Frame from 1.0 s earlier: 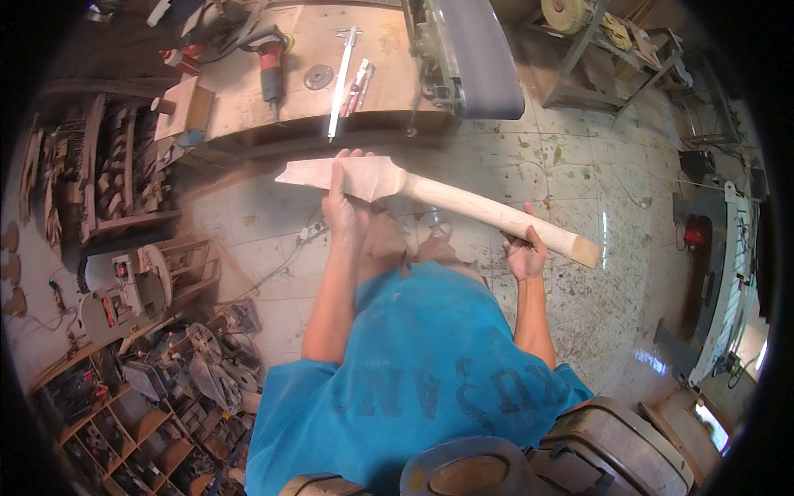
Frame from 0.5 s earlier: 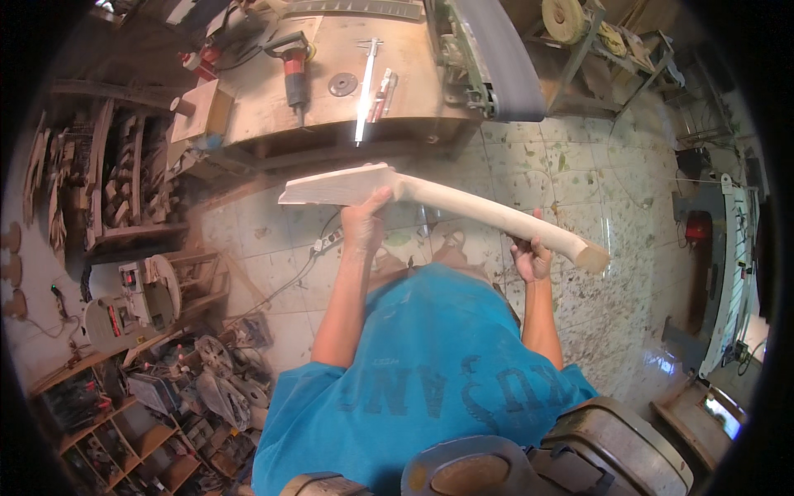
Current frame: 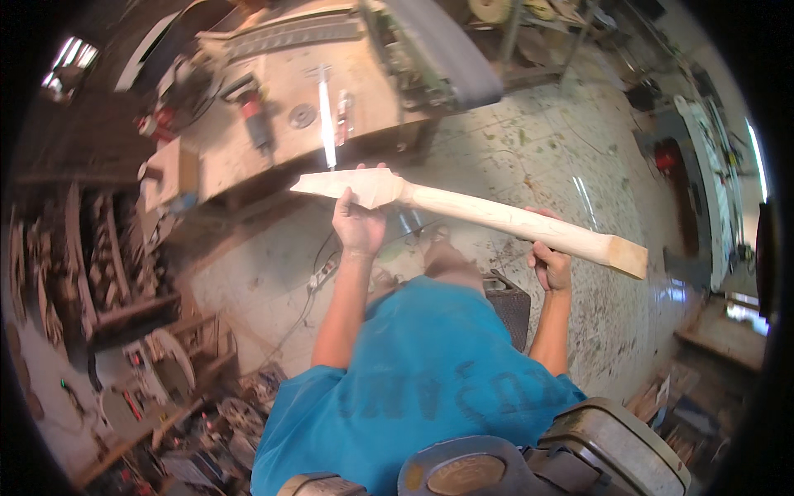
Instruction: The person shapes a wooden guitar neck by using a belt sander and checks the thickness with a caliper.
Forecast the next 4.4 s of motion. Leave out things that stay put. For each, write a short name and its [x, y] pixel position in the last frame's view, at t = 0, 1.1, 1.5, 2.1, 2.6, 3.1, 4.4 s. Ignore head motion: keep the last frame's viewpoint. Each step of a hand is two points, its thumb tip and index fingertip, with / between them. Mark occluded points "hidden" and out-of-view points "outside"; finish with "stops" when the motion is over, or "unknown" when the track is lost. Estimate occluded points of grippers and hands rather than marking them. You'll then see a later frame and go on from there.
pale wooden guitar neck: [464, 207] [562, 151] [562, 140] stops
left hand: [345, 187]/[366, 166] [454, 114]/[470, 106] stops
right hand: [536, 244]/[542, 213] [549, 123]/[582, 94] [551, 108]/[586, 86] [541, 111]/[573, 75] [541, 115]/[579, 82] [546, 108]/[580, 84] [543, 104]/[572, 71]

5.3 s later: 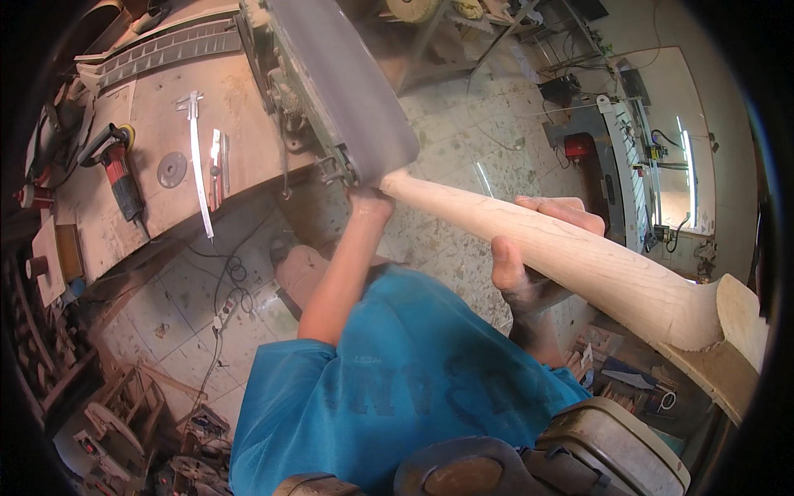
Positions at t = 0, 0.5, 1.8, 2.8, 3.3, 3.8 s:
pale wooden guitar neck: [496, 219] [495, 218] [407, 235] [358, 247] [253, 342] [209, 476]
left hand: [352, 156]/[370, 140] [353, 155]/[370, 138] [291, 226]/[306, 205] [283, 274]/[278, 242] [230, 348]/[252, 317] [192, 471]/[201, 466]
right hand: [484, 242]/[548, 203] [485, 245]/[535, 195] [498, 256]/[490, 221] [437, 239]/[421, 225] [328, 324]/[316, 328] [328, 264]/[325, 267]

